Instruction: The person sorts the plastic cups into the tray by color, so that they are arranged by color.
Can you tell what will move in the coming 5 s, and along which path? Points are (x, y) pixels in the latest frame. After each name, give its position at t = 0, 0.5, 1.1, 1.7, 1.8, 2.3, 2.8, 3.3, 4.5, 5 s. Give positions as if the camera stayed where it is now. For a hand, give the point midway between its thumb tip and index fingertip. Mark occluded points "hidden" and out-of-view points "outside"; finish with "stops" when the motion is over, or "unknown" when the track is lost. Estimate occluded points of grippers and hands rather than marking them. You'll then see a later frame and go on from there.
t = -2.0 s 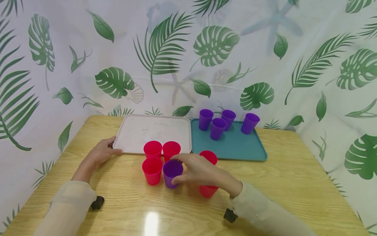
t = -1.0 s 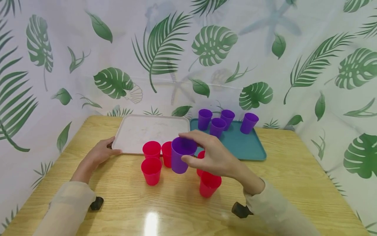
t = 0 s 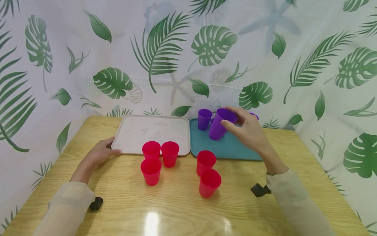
purple plastic cup: (223, 123) (238, 121) (241, 126) (235, 130) stops
right hand: (227, 115) (240, 113) (244, 119) (238, 122) (238, 123) (239, 123) (246, 122) (254, 127) (258, 145) (257, 148)

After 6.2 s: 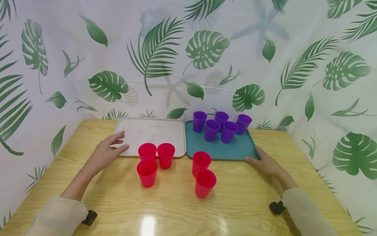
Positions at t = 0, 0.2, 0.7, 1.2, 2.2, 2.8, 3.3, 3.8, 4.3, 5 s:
red plastic cup: (147, 152) (147, 152) (147, 152) (148, 151) (148, 151) (143, 150) (127, 133) (119, 114) (122, 117) (126, 120)
left hand: (138, 138) (146, 139) (155, 143) (160, 145) (161, 145) (155, 142) (137, 123) (129, 106) (132, 111) (136, 114)

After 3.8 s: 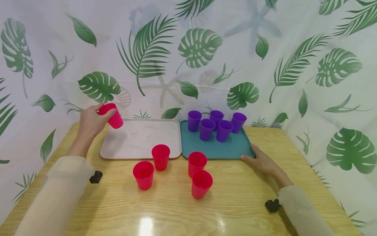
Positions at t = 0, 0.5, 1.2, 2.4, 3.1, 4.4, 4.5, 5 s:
red plastic cup: (111, 115) (115, 118) (120, 121) stops
left hand: (121, 107) (125, 112) (129, 115) (129, 105) (147, 138) (156, 163) stops

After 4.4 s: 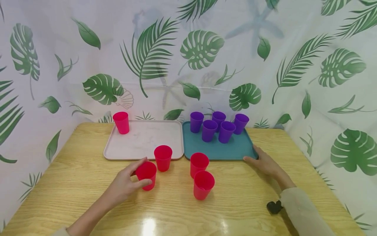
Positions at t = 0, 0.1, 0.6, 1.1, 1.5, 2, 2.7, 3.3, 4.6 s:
red plastic cup: (147, 176) (147, 175) (146, 177) (138, 164) (134, 150) (136, 129) (140, 114) (142, 120) (141, 122)
left hand: (158, 164) (158, 164) (158, 163) (150, 151) (145, 139) (147, 119) (149, 106) (152, 113) (149, 107)

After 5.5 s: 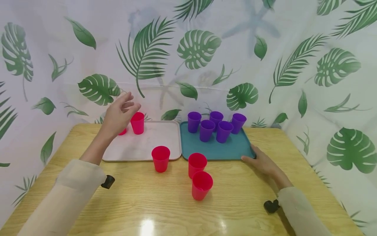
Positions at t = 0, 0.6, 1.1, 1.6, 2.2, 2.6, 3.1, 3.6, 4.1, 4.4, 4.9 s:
red plastic cup: (161, 159) (161, 159) (161, 159) (161, 159) (161, 159) (161, 159) (159, 158) (143, 150) (117, 138) (108, 134) (110, 132)
left hand: (146, 100) (151, 113) (160, 131) (167, 142) (171, 149) (171, 149) (168, 146) (152, 139) (127, 127) (118, 123) (119, 122)

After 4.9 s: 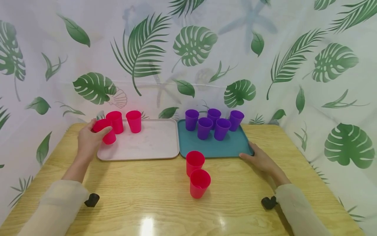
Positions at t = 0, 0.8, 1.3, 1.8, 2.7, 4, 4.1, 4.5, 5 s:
red plastic cup: (194, 162) (194, 162) (194, 162) (194, 162) (194, 162) (196, 161) (196, 162) (196, 162) (190, 149)
left hand: (115, 121) (119, 125) (112, 116) (122, 108) (182, 141) (200, 153) (201, 153) (202, 153) (196, 140)

